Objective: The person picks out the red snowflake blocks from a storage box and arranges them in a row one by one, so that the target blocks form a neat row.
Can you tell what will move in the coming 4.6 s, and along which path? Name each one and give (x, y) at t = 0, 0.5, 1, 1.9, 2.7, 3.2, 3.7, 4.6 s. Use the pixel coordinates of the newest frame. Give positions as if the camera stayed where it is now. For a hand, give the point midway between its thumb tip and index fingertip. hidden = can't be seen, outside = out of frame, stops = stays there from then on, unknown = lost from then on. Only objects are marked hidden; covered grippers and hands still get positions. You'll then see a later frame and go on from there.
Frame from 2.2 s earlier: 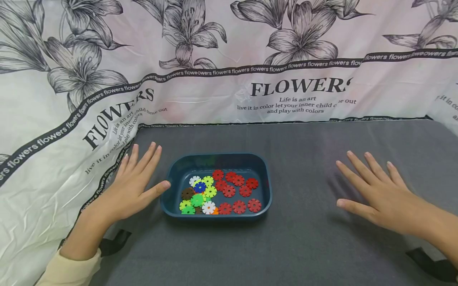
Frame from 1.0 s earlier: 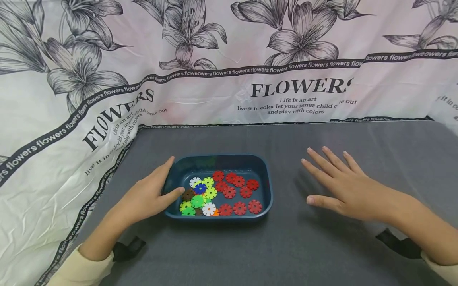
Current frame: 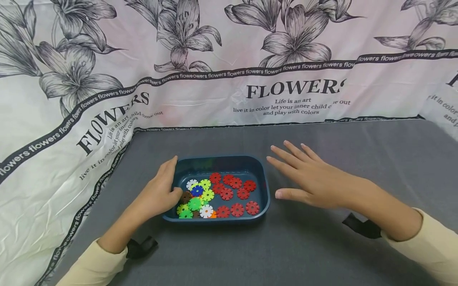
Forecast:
red snowflake block: (223, 212) (223, 212) (223, 212) (223, 211) (222, 210) (222, 210) (226, 203) (247, 177)
right hand: (275, 176) (251, 184) (233, 201) (227, 215) (225, 214) (225, 211) (227, 203) (249, 173)

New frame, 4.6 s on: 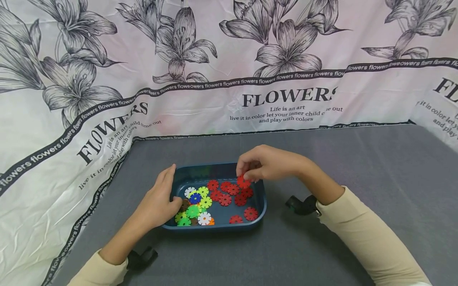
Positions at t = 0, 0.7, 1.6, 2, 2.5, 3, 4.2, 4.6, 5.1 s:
red snowflake block: (243, 182) (262, 165) (271, 173) stops
right hand: (245, 179) (266, 161) (275, 169) (272, 173) (273, 175) (261, 158) (237, 207) (241, 206) (243, 213)

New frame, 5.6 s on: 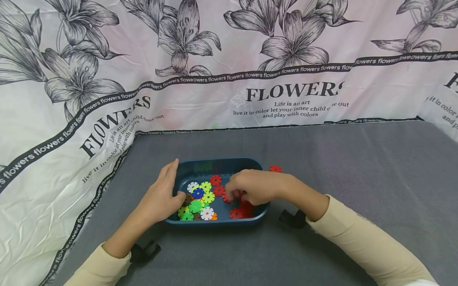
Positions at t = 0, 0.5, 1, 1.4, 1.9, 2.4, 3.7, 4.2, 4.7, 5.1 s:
red snowflake block: (238, 194) (238, 183) (240, 179) (242, 176) (243, 175) (246, 173) (281, 162) (287, 167) stops
right hand: (240, 199) (237, 183) (242, 180) (243, 174) (246, 172) (251, 169) (287, 158) (291, 163) (290, 170) (289, 170)

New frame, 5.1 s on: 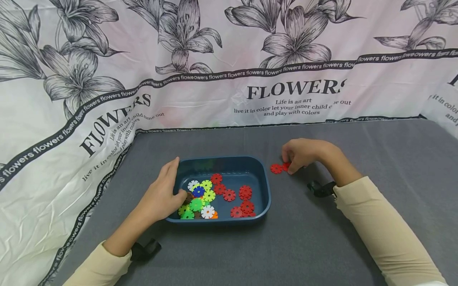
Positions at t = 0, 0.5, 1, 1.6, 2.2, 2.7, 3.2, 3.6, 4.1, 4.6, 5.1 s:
bunch of red snowflake blocks: (235, 197) (235, 197) (231, 196) (232, 200) (237, 206) (238, 208) (239, 210) (239, 209) (237, 208) (238, 207) (240, 206)
right hand: (290, 169) (286, 158) (229, 196) (230, 207) (238, 212) (238, 214) (243, 215) (241, 216) (234, 215) (231, 212) (231, 209)

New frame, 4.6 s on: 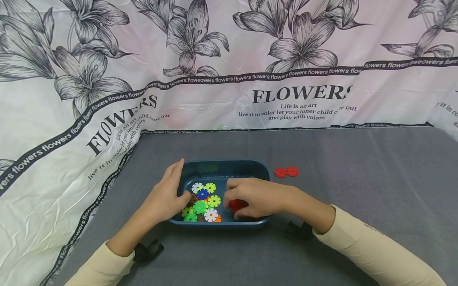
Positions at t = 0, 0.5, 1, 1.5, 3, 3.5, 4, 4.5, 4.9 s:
red snowflake block: (237, 205) (238, 204) (246, 201) (243, 196) (250, 191) (259, 186) (275, 178) (292, 170) (304, 169)
bunch of red snowflake blocks: (242, 210) (245, 209) (251, 211) stops
right hand: (235, 215) (235, 212) (241, 207) (242, 198) (254, 186) (264, 181) (280, 174) (298, 165) (309, 165)

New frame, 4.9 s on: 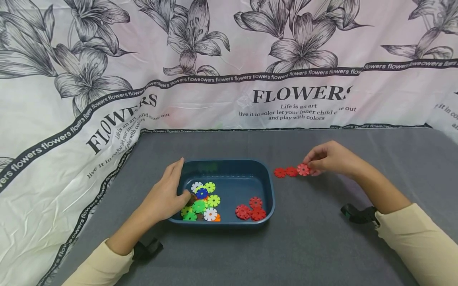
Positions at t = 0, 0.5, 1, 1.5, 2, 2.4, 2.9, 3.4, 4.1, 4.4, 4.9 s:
bunch of red snowflake blocks: (252, 210) (252, 210) (252, 210) (252, 210) (252, 210) (252, 210) (245, 212) (245, 216) (244, 203) (243, 197) (240, 196)
right hand: (309, 165) (311, 166) (306, 172) (306, 173) (304, 170) (291, 164) (244, 211) (250, 221) (257, 207) (248, 195) (239, 197)

